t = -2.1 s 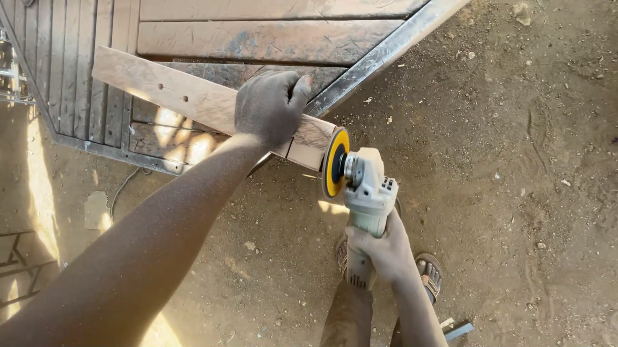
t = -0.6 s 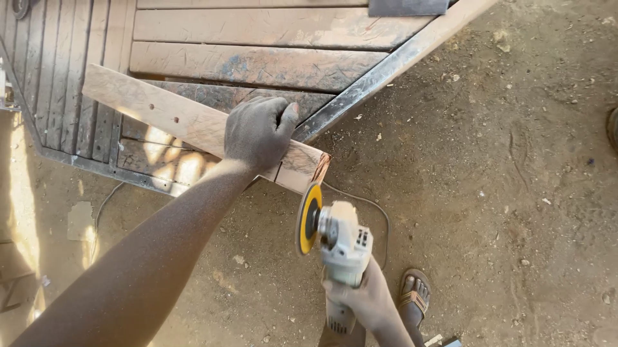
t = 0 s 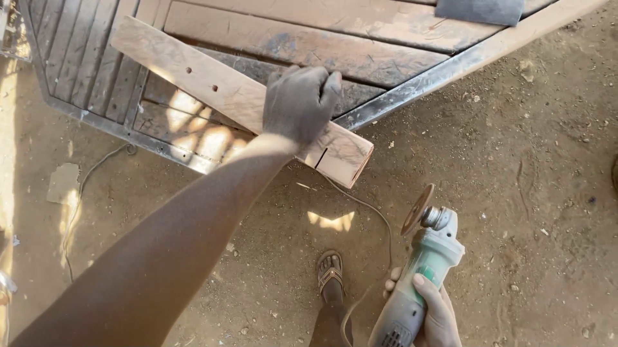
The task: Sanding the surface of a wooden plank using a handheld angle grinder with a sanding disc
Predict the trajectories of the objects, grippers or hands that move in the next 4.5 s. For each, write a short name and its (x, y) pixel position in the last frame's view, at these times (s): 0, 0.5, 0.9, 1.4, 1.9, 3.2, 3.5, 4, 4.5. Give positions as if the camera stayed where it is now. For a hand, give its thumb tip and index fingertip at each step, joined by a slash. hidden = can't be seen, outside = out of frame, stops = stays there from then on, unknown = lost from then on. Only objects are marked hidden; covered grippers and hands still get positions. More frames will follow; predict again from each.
short wooden plank with drilled holes: (241, 99) (230, 97) stops
angle grinder with yellow sanding disc: (429, 265) (444, 285) (448, 209) (456, 179) (434, 183) (453, 187) (449, 189) (445, 174) (444, 177)
left hand: (338, 76)/(327, 101) (265, 53)/(265, 64) stops
right hand: (416, 280)/(397, 275) (431, 306)/(418, 290) (412, 244)/(443, 210) (429, 211)/(463, 197) (415, 221)/(450, 195) (434, 224)/(469, 205) (431, 224)/(461, 193) (427, 212)/(458, 191) (425, 214)/(461, 195)

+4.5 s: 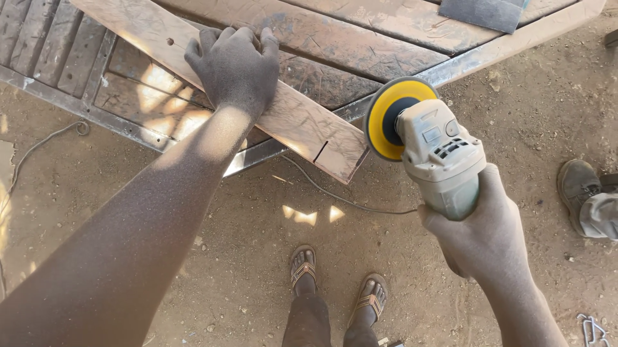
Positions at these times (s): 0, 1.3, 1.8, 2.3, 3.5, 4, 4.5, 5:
short wooden plank with drilled holes: (214, 73) (219, 70) (235, 66) (240, 44) (229, 36) stops
angle grinder with yellow sanding disc: (445, 175) (401, 282) (409, 285) (417, 288) (455, 153) (450, 156) (448, 160) (443, 175)
left hand: (266, 30)/(258, 43) (280, 21)/(267, 53) (344, 188)/(384, 127) (308, 1)/(291, 43) (299, 9)/(292, 37) stops
right hand: (424, 212)/(460, 194) (379, 309)/(394, 287) unknown

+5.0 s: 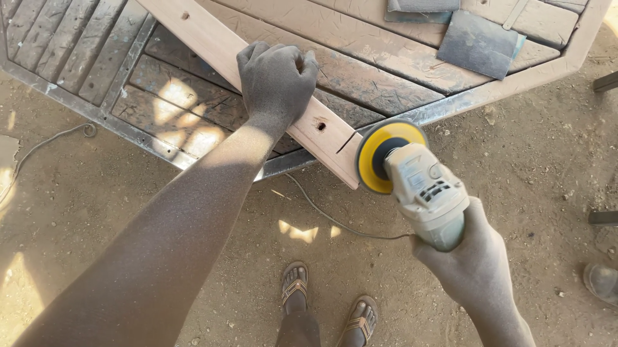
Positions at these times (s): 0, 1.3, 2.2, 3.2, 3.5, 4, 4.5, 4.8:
short wooden plank with drilled holes: (246, 70) (246, 71) (250, 71) (272, 51) stops
angle grinder with yellow sanding disc: (434, 211) (450, 199) (412, 296) (438, 273) (426, 230) (452, 202) (430, 212) (442, 201)
left hand: (311, 53)/(302, 73) (308, 52)/(300, 75) (340, 82)/(325, 90) (337, 48)/(324, 59) (331, 52)/(326, 67) stops
right hand: (415, 242)/(446, 217) (426, 230)/(459, 226) (386, 319)/(399, 298) (405, 289)/(437, 256) (403, 253)/(434, 250) (426, 230)/(457, 220) (414, 239)/(443, 215) (424, 231)/(457, 208)

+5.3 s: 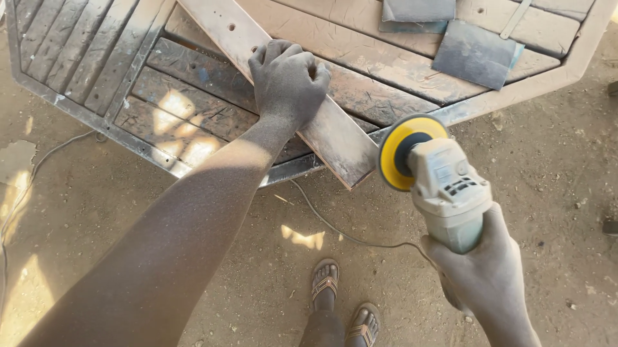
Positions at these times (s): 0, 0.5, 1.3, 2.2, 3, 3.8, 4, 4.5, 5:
short wooden plank with drilled holes: (261, 66) (261, 66) (264, 67) (286, 60) (280, 60) (275, 57) stops
angle grinder with yellow sanding disc: (453, 210) (426, 221) (468, 231) (422, 300) (415, 238) (430, 210) (423, 215) (431, 223) (452, 225)
left hand: (322, 68)/(317, 82) (323, 67)/(317, 81) (324, 67)/(318, 83) (362, 84)/(354, 85) (337, 46)/(320, 57) (334, 48)/(319, 63) (334, 48)/(320, 61) (335, 48)/(320, 65) (333, 49)/(319, 67)
right hand: (427, 241)/(462, 230) (406, 247)/(439, 229) (435, 255)/(453, 244) (391, 317)/(412, 311) (385, 259)/(425, 249) (399, 237)/(436, 224) (395, 245)/(438, 236) (405, 249)/(445, 240) (417, 255)/(451, 254)

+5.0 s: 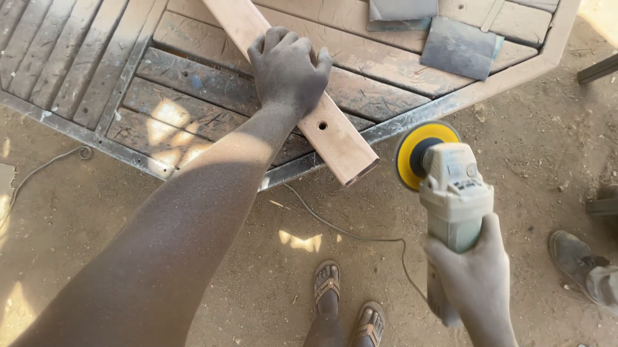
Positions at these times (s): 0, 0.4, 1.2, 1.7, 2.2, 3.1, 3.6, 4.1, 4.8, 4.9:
short wooden plank with drilled holes: (270, 58) (272, 60) (271, 58) (270, 56) (271, 57) (270, 56) (271, 57) (272, 54) (255, 41) (250, 55)
angle grinder with yellow sanding disc: (456, 209) (417, 249) (409, 258) (380, 274) (381, 267) (405, 242) (411, 266) (412, 270) (420, 233) (412, 221)
left hand: (326, 49)/(313, 68) (324, 52)/(316, 68) (324, 52)/(317, 68) (323, 52)/(316, 68) (324, 53)/(315, 68) (322, 54)/(314, 69) (321, 54)/(315, 70) (320, 56)/(314, 64) (317, 60)/(311, 61) (312, 74)/(303, 81)
right hand: (426, 241)/(458, 238) (395, 272)/(424, 255) (392, 284)/(419, 253) (365, 298)/(387, 260) (366, 293)/(388, 259) (375, 267)/(400, 238) (386, 291)/(390, 276) (386, 279)/(406, 250) (374, 258)/(404, 239) (363, 246)/(393, 233)

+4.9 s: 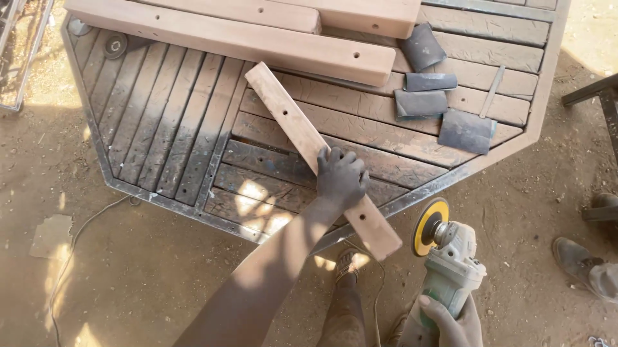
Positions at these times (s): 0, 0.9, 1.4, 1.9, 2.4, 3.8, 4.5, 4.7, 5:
short wooden plank with drilled holes: (321, 159) (286, 177) (346, 191) (366, 201) (374, 211) (380, 215) stops
angle grinder with yellow sanding disc: (452, 278) (446, 271) (487, 338) (468, 338) (450, 309) (455, 312) (460, 313) stops
left hand: (368, 172)/(359, 173) (291, 188)/(309, 163) (355, 215)/(375, 188) (452, 197)/(427, 207) (439, 198)/(417, 208) stops
right hand: (424, 297)/(438, 283) (420, 286)/(432, 277) (460, 341)/(471, 336) outside/(452, 342) (441, 317)/(438, 312) (444, 325)/(440, 314) (452, 325)/(447, 314) stops

